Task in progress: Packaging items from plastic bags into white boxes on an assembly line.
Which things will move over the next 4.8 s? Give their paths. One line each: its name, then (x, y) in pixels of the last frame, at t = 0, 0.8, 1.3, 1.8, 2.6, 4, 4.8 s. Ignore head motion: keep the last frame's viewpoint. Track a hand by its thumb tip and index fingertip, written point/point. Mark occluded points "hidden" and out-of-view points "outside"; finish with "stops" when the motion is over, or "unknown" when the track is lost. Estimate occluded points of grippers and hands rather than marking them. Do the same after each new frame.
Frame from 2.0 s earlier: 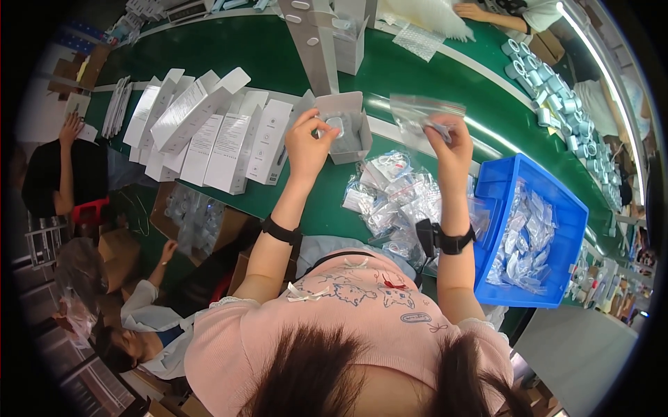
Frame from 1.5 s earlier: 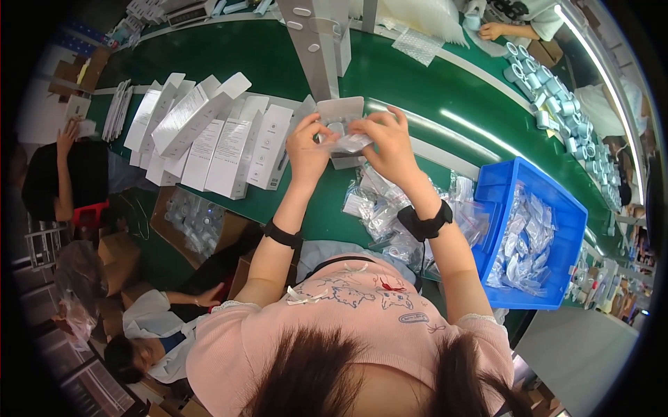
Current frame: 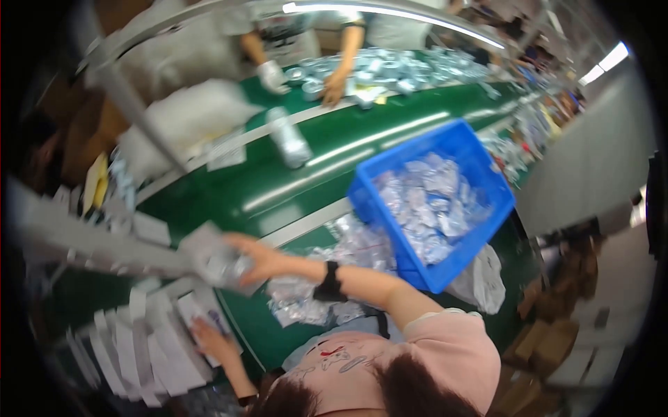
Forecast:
white product box: (217, 257) (199, 202) stops
white product box: (205, 323) (254, 346) (221, 288) (235, 297) (230, 286) (216, 306) (221, 270)
white product box: (175, 349) (175, 349) (175, 349) (175, 349) (175, 349) (175, 349) (226, 346)
bubble-wrapped light blue device: (289, 137) (279, 144) (295, 169) (311, 224) (232, 277) hidden hidden
small clear accessory bag: hidden hidden hidden hidden hidden (228, 304) (265, 233)
left hand: (227, 335)/(197, 318) (250, 338)/(231, 327) (253, 304)/(201, 298) (273, 313)/(215, 301) (266, 293)/(227, 303) (222, 304)/(216, 305) (253, 358)/(213, 338)
right hand: (245, 283)/(226, 234) (276, 139)/(287, 118) (291, 160)/(292, 144) (318, 226)/(300, 195) (248, 271)/(231, 258) (255, 313)/(240, 308) (263, 267)/(253, 234)

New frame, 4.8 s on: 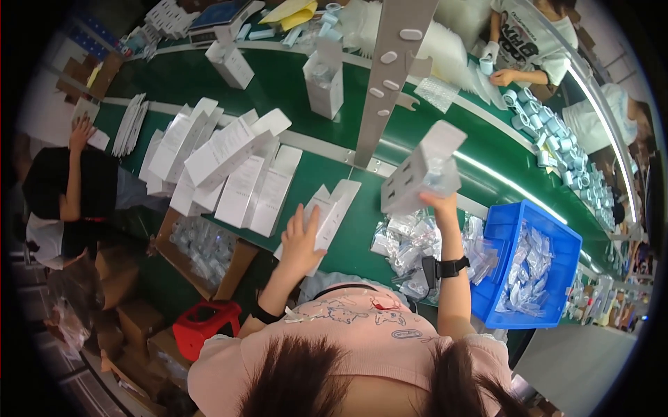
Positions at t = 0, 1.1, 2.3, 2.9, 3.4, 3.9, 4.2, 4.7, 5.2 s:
white product box: (421, 172) (323, 82) stops
white product box: (320, 222) (351, 218) (392, 211) (351, 193) (359, 191) (351, 190) (352, 190) (458, 140) (431, 114)
white product box: (273, 193) (273, 193) (273, 193) (273, 193) (273, 193) (273, 193) (284, 184) (338, 211) (334, 216)
bubble-wrapped light blue device: hidden (466, 130) (411, 184) (354, 196) (361, 197) (356, 195) (353, 193) hidden hidden
small clear accessory bag: hidden hidden hidden (397, 223) (414, 206) (351, 195) (356, 209) hidden hidden
left hand: (324, 250)/(314, 207) (354, 234)/(351, 189) (392, 223)/(377, 197) (357, 215)/(331, 192) (356, 200)/(351, 192) (341, 187)/(332, 175) (284, 201)/(282, 175) (332, 224)/(328, 197) (339, 213)/(325, 181)
right hand: (416, 197)/(427, 169) (479, 125)/(496, 132) (414, 187)/(428, 160) (397, 217)/(396, 202) (413, 201)/(422, 192) (358, 220)/(358, 204) (353, 219)/(370, 175) (444, 157)/(466, 138) (412, 147)/(449, 125)

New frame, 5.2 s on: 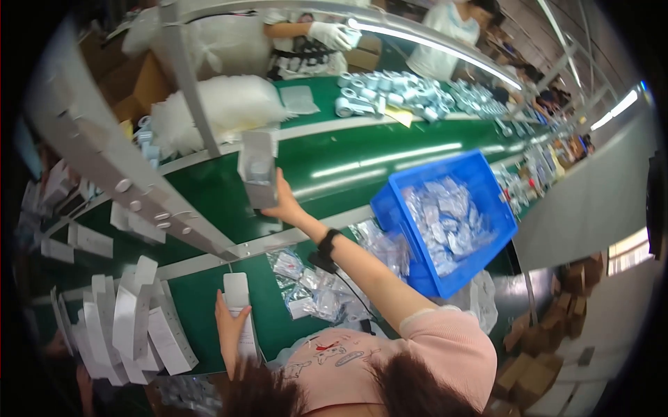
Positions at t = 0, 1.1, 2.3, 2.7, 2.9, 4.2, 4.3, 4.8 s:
white product box: (259, 171) (241, 166) hidden hidden hidden (139, 226) stops
blue drink bottle: hidden hidden (323, 408) (323, 408) (320, 404) (345, 222) (334, 154) (305, 103)
left hand: (248, 308)/(219, 290) (266, 303)/(232, 284) (340, 395)/(342, 397) (336, 398)/(336, 405) (330, 394)/(330, 405) (314, 328)/(326, 310) (313, 307)/(322, 290) (267, 312)/(268, 305)
right hand: (264, 211)/(282, 167) (248, 197)/(259, 158) (310, 389)/(290, 386) (306, 387)/(280, 382) (305, 381)/(279, 378) (333, 247)/(342, 209) (323, 155)/(345, 135) (297, 113)/(315, 108)

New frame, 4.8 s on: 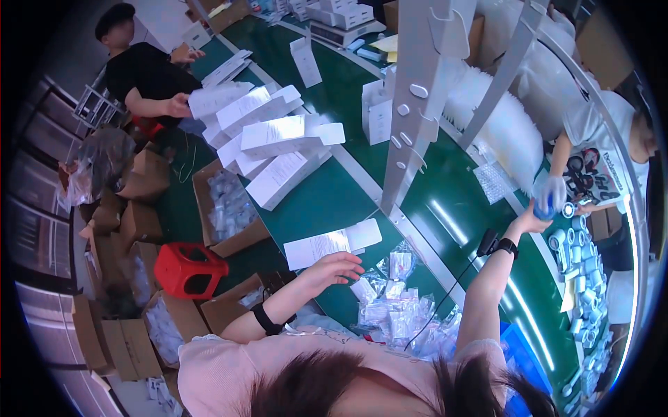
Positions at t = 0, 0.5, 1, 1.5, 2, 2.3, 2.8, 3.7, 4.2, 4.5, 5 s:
white product box: (329, 245) (335, 247) (349, 250) (358, 245) (360, 237) (356, 240) (349, 232) (352, 233) (347, 232) (343, 237) (337, 236)
blue drink bottle: (546, 202) (489, 144) stops
blue plastic bin: (519, 370) (519, 370) (519, 370) (519, 370) (519, 370) (519, 370) (472, 392) (479, 392) stops
left hand: (355, 265)/(361, 262) (340, 246)/(344, 216) (351, 264)/(359, 228) (345, 264)/(358, 218) (347, 262)/(354, 229) (342, 264)/(343, 231) (341, 257)/(338, 220) (343, 258)/(340, 220) (338, 251)/(335, 209) (335, 254)/(328, 209) (332, 253)/(317, 213)
right hand: (535, 200)/(546, 215) (404, 271)/(414, 260) (360, 276)/(372, 262) (351, 268)/(394, 240) (347, 262)/(387, 236) (356, 286)/(380, 266) (441, 382)/(445, 393) (378, 357)/(398, 356) (399, 347)/(421, 341) (492, 374)/(515, 374) (453, 364)/(479, 351)

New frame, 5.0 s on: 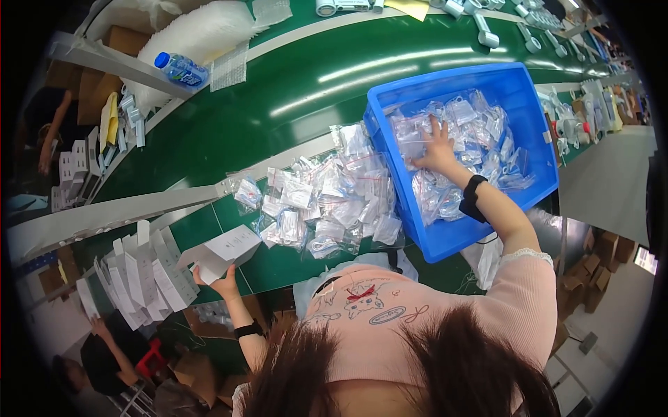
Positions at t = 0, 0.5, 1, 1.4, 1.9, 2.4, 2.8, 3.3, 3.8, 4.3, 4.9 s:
white product box: (222, 252) (219, 251) (201, 249) (200, 249) (201, 249) (213, 252) (194, 258) (189, 261) (190, 256) stops
bunch of clear accessory bags: (420, 138) (419, 119) (382, 147) (268, 225) (256, 233) hidden hidden hidden hidden hidden hidden
left hand: (234, 263)/(197, 266) (234, 256)/(198, 263) (218, 261)/(182, 256) (221, 263)/(185, 253) (223, 264)/(187, 254) (232, 268)/(197, 249) (216, 269)/(180, 263) (212, 270)/(178, 266) (210, 265)/(176, 261) (208, 264)/(174, 264) (204, 261)/(172, 261)
right hand: (416, 164)/(415, 129) (430, 117)/(431, 103) (370, 137)/(370, 114) (266, 223)/(256, 218) (268, 238)/(236, 218) (235, 279)/(214, 236) (264, 248)/(242, 237) (260, 259)/(234, 248) (245, 183)/(241, 157) (288, 171)/(292, 150) (226, 239)/(205, 213)

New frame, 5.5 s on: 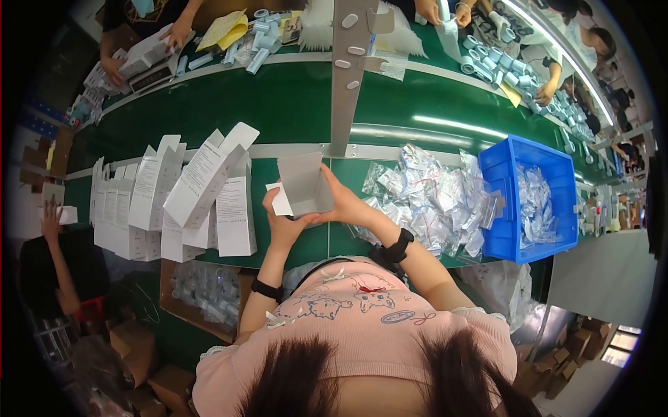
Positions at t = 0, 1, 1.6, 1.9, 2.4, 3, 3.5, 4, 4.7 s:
white product box: (304, 187) (325, 186) (330, 178) (337, 166) (320, 175) (316, 168) (315, 170) (308, 168) (283, 105)
white product box: (235, 213) (235, 213) (235, 213) (235, 213) (235, 213) (235, 213) (235, 213) (235, 213) (253, 218)
bubble-wrapped light blue device: (449, 33) (449, 33) (452, 102) (450, 98) (346, 152) (318, 176) hidden hidden hidden
small clear accessory bag: hidden hidden hidden hidden hidden (389, 181) (318, 172) (311, 180) (282, 103)
left hand: (319, 215)/(278, 189) (333, 218)/(304, 168) (335, 212)/(309, 165) (347, 198)/(316, 164) (348, 194)/(307, 183) (331, 193)/(298, 166) (306, 172)/(299, 171) (303, 176)/(294, 170) (275, 236)/(274, 199)
right hand: (314, 222)/(318, 159) (467, 126)/(471, 118) (451, 115)/(459, 103) (457, 104)/(473, 85) (343, 159)/(369, 134) (394, 183)/(392, 171) (340, 184)/(331, 176) (337, 195)/(321, 172) (274, 130)/(302, 100)

